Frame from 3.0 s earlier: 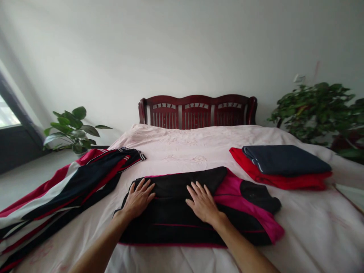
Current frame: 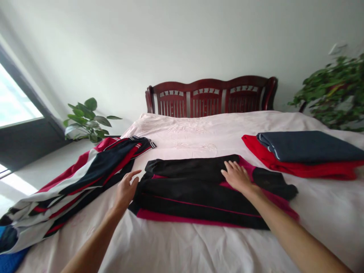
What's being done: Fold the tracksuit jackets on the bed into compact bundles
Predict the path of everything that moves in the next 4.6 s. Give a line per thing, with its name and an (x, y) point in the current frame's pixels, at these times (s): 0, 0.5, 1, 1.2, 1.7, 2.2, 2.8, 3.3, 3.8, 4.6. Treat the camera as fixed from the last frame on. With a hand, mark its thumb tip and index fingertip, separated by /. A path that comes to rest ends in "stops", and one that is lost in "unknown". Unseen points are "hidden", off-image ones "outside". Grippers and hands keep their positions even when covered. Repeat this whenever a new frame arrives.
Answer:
black and magenta tracksuit jacket: (208, 193) (208, 193) (208, 193) (206, 192) (226, 194) (228, 196) (223, 196) (203, 195) (191, 193) (191, 194)
left hand: (139, 176)/(140, 170) (148, 174)/(147, 180) (153, 176)/(153, 177) (151, 174)/(152, 173) (208, 160)/(204, 151) (226, 183)/(219, 167) (196, 173)/(188, 165) (179, 170)/(171, 161) (182, 205)/(183, 189) (182, 215)/(193, 196)
right hand: (223, 169)/(225, 162) (182, 182)/(183, 169) (182, 176)/(183, 166) (180, 167)/(181, 159) (208, 158)/(192, 154) (225, 160)/(218, 155) (246, 174)/(239, 171) (232, 186)/(224, 182) (209, 163)/(205, 157) unknown

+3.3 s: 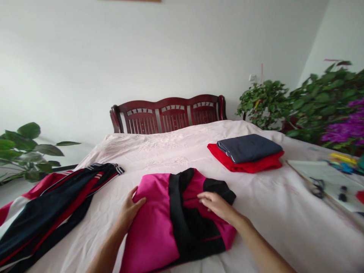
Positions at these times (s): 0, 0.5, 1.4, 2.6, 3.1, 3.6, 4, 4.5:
black and magenta tracksuit jacket: (177, 218) (164, 220) (164, 222) (165, 224) (135, 227) (181, 216) (178, 218) (178, 218)
left hand: (148, 196)/(139, 187) (152, 242)/(152, 220) (154, 255)/(165, 225) (130, 224)/(134, 223) (122, 200)/(126, 192) (205, 229)/(204, 209) (219, 253)/(217, 222) (224, 263)/(222, 229)
right hand: (202, 200)/(196, 196) (179, 180)/(175, 174) unknown

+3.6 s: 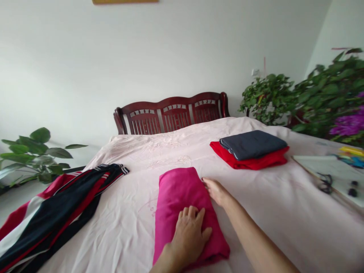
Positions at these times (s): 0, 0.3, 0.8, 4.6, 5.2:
black and magenta tracksuit jacket: (185, 212) (182, 215) (182, 215) (256, 138) (248, 143)
left hand: (208, 225)/(206, 206) (222, 247)/(219, 218) (227, 257)/(224, 225) unknown
right hand: (200, 176)/(194, 178) (172, 173)/(168, 164) unknown

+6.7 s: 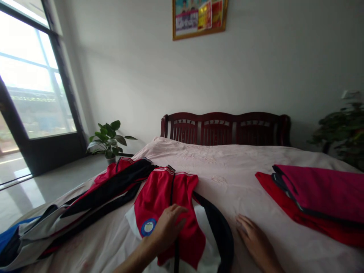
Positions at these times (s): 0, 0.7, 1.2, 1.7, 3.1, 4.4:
red, white and navy tracksuit jacket with badge: (173, 216) (176, 221) (175, 222) (177, 221) (173, 219) (214, 212)
left hand: (184, 220)/(188, 212) (161, 214)/(164, 209) (161, 214)/(164, 210) (152, 190)/(151, 186) (145, 188)/(147, 190) (168, 197)/(169, 192)
right hand: (240, 226)/(235, 218) (240, 224)/(234, 218) (240, 224)/(234, 218) (240, 225)/(235, 217) (202, 247)/(205, 228) (218, 223)/(212, 211)

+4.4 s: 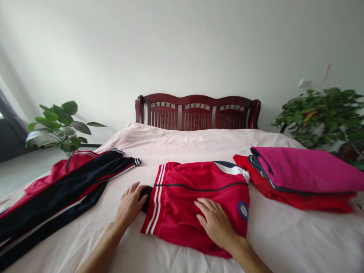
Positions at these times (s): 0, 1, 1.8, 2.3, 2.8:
red, white and navy tracksuit jacket with badge: (196, 201) (199, 202) (200, 195) (195, 194) (196, 214)
left hand: (144, 195)/(145, 187) (159, 212)/(150, 220) (162, 204)/(169, 204) (143, 198)/(143, 197) (143, 227)/(146, 226)
right hand: (201, 215)/(194, 202) (199, 264)/(192, 262) (178, 215)/(173, 202) (325, 183)/(292, 177) (264, 177)/(259, 177)

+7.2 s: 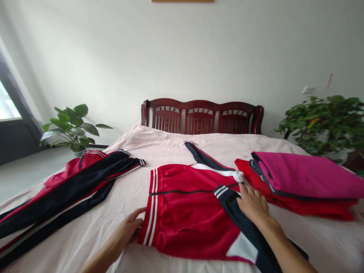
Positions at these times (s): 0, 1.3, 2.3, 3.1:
red, white and navy tracksuit jacket with badge: (196, 209) (194, 210) (194, 211) (190, 213)
left hand: (151, 215)/(152, 211) (149, 224)/(146, 226) (144, 223)/(139, 228) (144, 191)/(145, 185)
right hand: (236, 195)/(235, 182) (163, 248)/(160, 238) (230, 263)/(215, 254) (201, 271)/(197, 265)

